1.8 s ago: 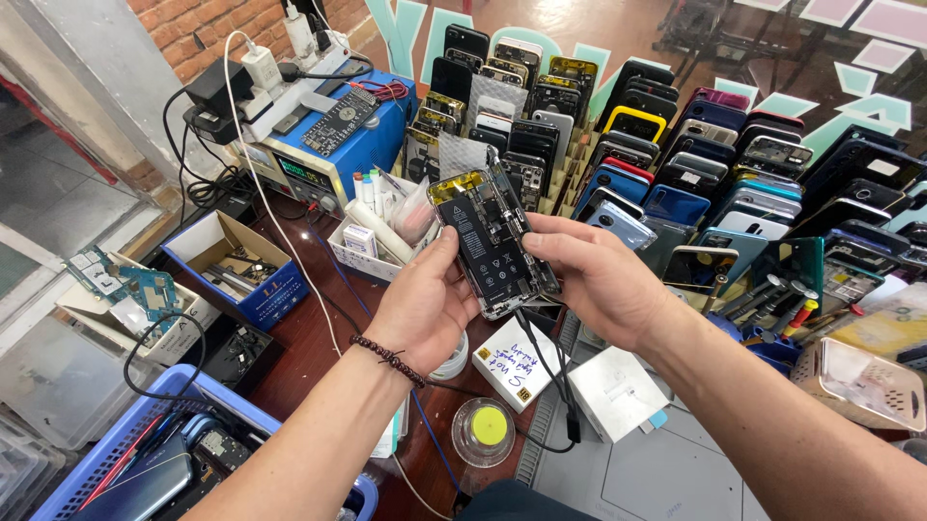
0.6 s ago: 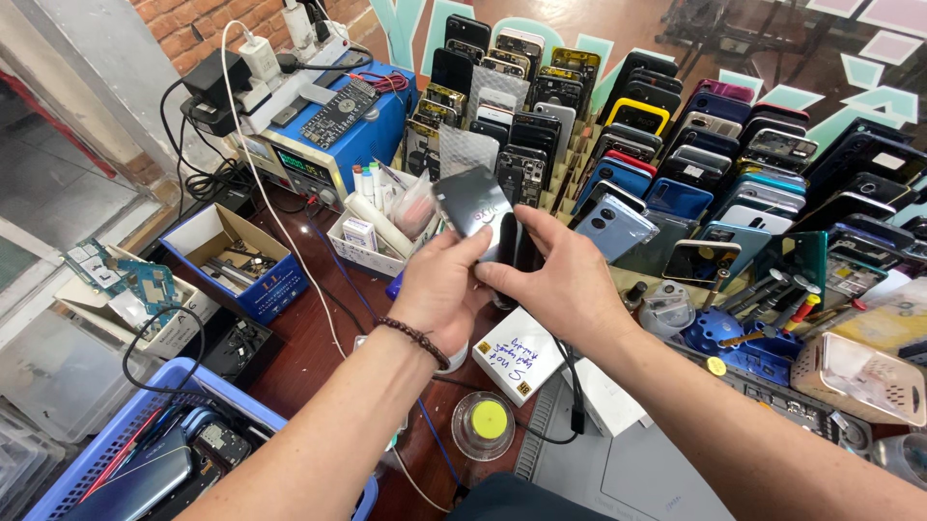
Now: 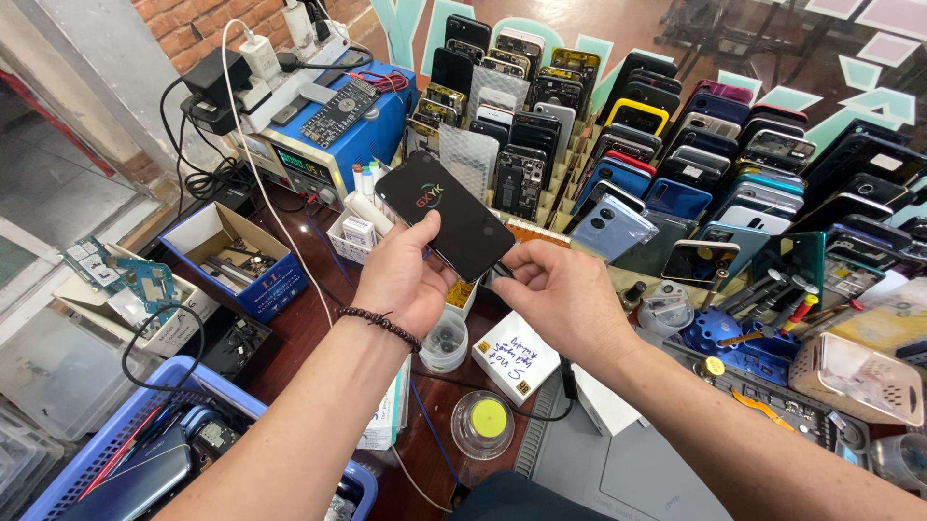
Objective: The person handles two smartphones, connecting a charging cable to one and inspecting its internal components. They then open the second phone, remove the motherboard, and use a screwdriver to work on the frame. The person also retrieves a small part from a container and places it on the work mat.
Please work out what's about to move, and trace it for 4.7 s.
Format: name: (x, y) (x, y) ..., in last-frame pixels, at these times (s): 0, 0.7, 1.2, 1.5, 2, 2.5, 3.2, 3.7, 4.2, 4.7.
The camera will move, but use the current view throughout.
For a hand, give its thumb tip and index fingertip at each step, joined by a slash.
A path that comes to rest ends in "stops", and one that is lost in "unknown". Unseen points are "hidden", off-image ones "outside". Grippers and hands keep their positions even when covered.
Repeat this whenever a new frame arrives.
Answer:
black smartphone with GX YK logo on screen: (443, 214) (399, 218) (354, 223) (310, 200) (376, 202) (385, 203) (386, 228) (403, 225) (415, 225) (285, 335)
black charging cable: (568, 385) (561, 378) (542, 390) (546, 363) (525, 351) (525, 353) stops
left hand: (433, 215)/(434, 201) (402, 190)/(417, 189) (353, 184)/(385, 188) (298, 169)/(334, 166) (358, 170)/(402, 164) (364, 166)/(400, 166) (383, 197)/(404, 198) (335, 188)/(410, 186) (332, 190)/(420, 177) (184, 320)/(270, 298)
right hand: (498, 287)/(507, 272) (471, 273)/(479, 267) (426, 271)/(440, 255) (459, 267)/(453, 265) (449, 237)/(427, 244) (453, 239)/(433, 248) (451, 264)/(444, 284) (451, 255)/(454, 239) (442, 301)/(466, 244) (352, 371)/(324, 270)

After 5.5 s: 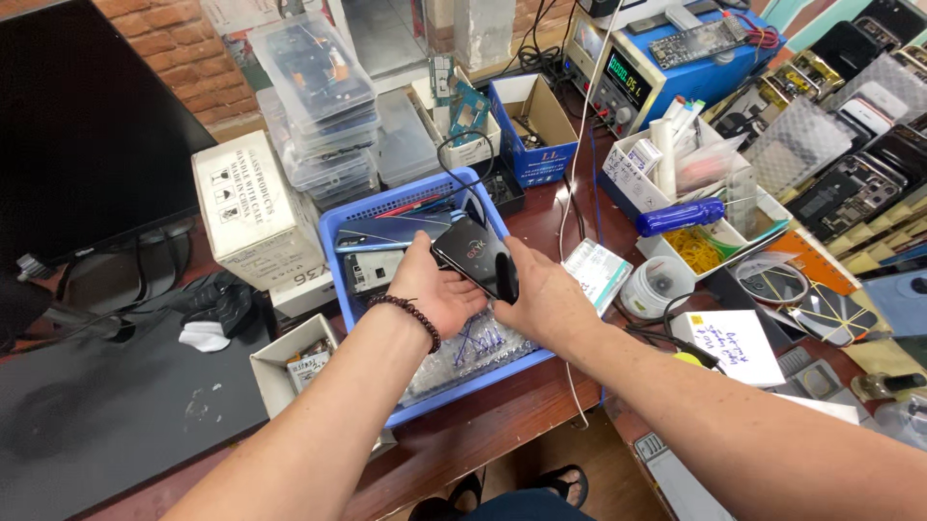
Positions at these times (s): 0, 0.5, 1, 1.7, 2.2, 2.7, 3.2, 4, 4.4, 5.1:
black smartphone with GX YK logo on screen: (477, 259) (481, 256) (481, 250) (485, 239) (490, 232) (485, 240) (485, 240) hidden hidden hidden
left hand: (420, 231)/(478, 273) (429, 234)/(474, 281) (434, 229)/(476, 273) (441, 224)/(474, 271) (452, 225)/(485, 260) (679, 234)/(691, 257) outside outside outside outside
right hand: (500, 303)/(512, 233) (501, 310)/(512, 225) (501, 300)/(511, 219) (499, 293)/(517, 212) (509, 248)/(534, 206) (735, 256)/(685, 266) outside outside outside outside

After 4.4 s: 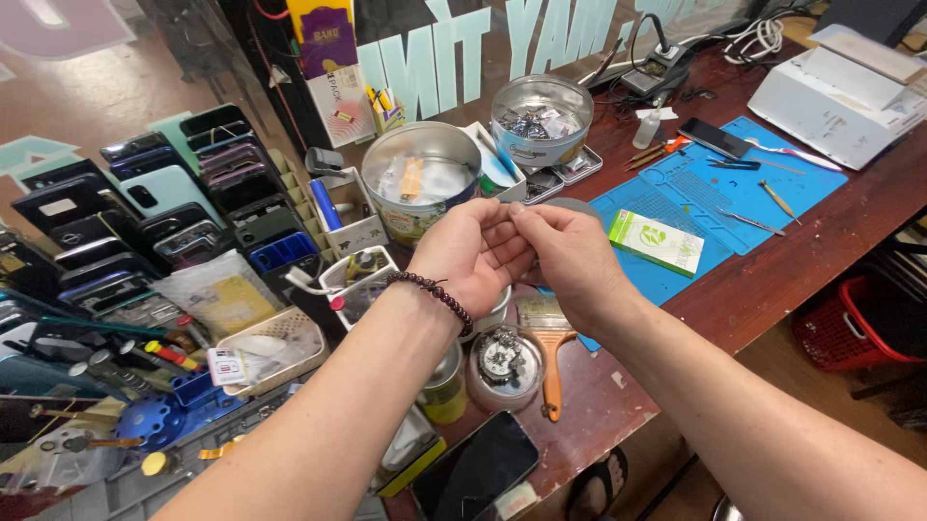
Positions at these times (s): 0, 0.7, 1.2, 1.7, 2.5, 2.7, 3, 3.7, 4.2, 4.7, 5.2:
black smartphone with loose screen and no battery: (716, 139) (716, 139) (716, 139) (664, 164) (714, 88) (740, 71) (805, 49) (847, 55) (831, 75) (814, 87) (804, 95)
left hand: (498, 203)/(510, 209) (594, 193)/(606, 201) (634, 177)/(643, 185) (637, 169)/(643, 173) (696, 100)/(661, 115) (715, 86)/(695, 91) (760, 69)/(734, 70) (775, 100)/(769, 95) (793, 120)/(785, 134) (735, 107)/(733, 82) (738, 107)/(739, 102)
right hand: (519, 207)/(499, 227) (626, 192)/(608, 207) (661, 183)/(656, 190) (657, 192)/(663, 162) (703, 124)/(677, 109) (722, 114)/(686, 96) (769, 95)/(728, 73) (822, 55)/(793, 64) (797, 76)/(772, 77) (798, 83)/(778, 81) (821, 116)/(804, 119)

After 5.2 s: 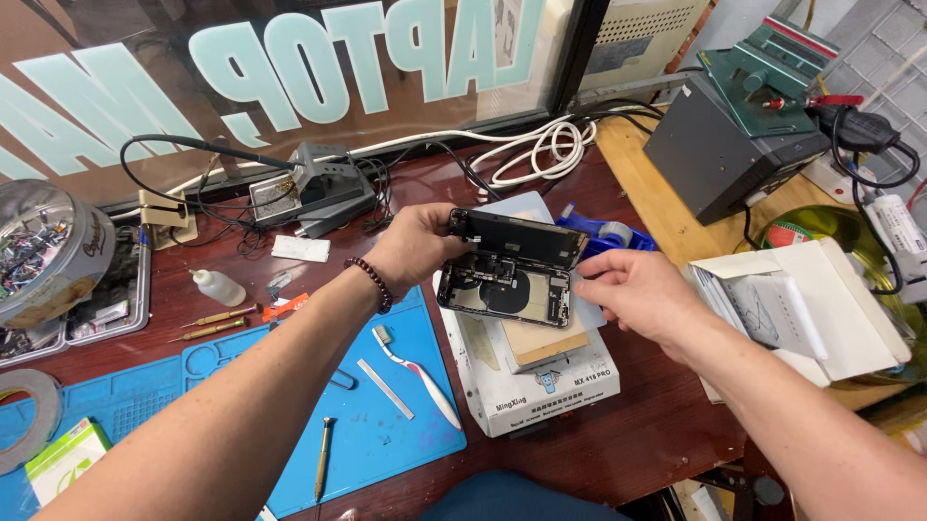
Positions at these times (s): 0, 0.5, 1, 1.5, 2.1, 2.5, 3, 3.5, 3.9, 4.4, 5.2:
left hand: (471, 245)/(480, 235) (466, 249)/(475, 239) (472, 253)/(477, 245) (475, 251)/(479, 241) (477, 251)/(483, 236) (473, 264)/(483, 250) (487, 323)/(446, 211) (483, 340)/(449, 248) (480, 332)/(450, 260) (473, 318)/(451, 261) (471, 312)/(452, 265)
right hand: (577, 292)/(577, 279) (571, 267)/(574, 253) (544, 268)/(544, 258) (524, 272)/(526, 266) (523, 262)/(530, 261) (561, 249)/(551, 255) (566, 275)/(549, 282) (568, 278)/(552, 287) (569, 279)/(551, 289) (568, 278)/(549, 287) (563, 294)/(556, 293)

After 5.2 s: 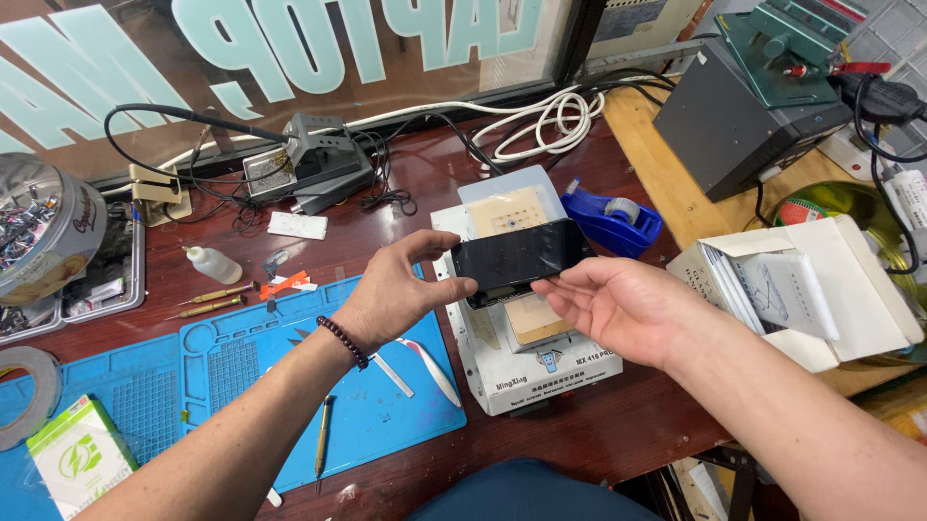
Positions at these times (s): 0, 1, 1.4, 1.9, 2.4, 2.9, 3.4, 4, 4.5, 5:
black smartphone with loose screen and no battery: (519, 260) (515, 244) (516, 241) stops
left hand: (472, 291)/(453, 243) (480, 215)/(480, 222) (487, 205)/(490, 214) (489, 204)/(492, 217) (489, 205)/(492, 215) (489, 200)/(493, 212) (481, 178)/(498, 214) stops
right hand: (567, 274)/(559, 273) (543, 253)/(538, 239) (538, 247)/(535, 228) (536, 253)/(535, 228) (515, 278)/(515, 239) (518, 249)/(519, 248) (533, 239)/(523, 230) (504, 253)/(504, 245) (507, 249)/(511, 242) (519, 242)/(518, 229)

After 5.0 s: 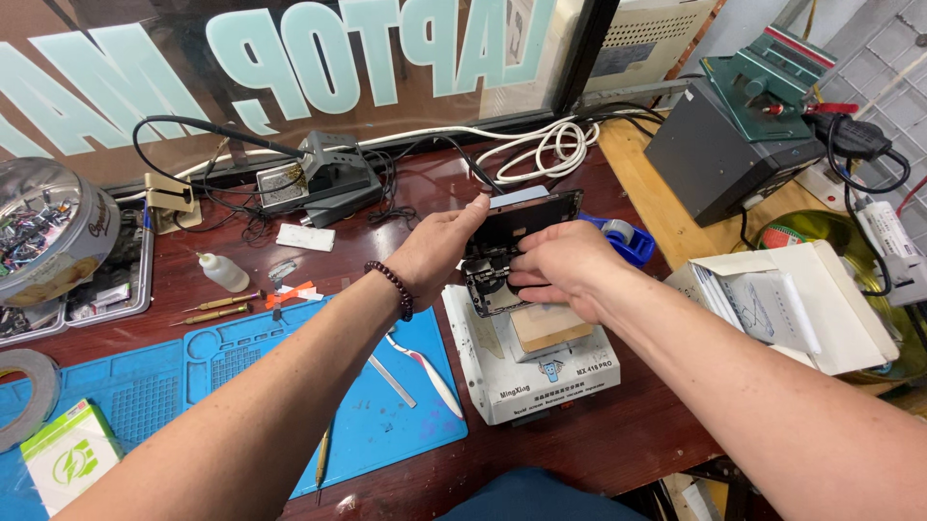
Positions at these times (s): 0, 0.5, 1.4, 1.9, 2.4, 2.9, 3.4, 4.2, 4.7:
right hand: (520, 260)/(518, 248) (532, 271)/(529, 268) (529, 270)/(529, 271) (528, 266)/(528, 264) (527, 270)/(535, 265) (529, 279)/(534, 268) (526, 262)/(528, 257) (522, 271)/(523, 267) (521, 269)/(526, 265)

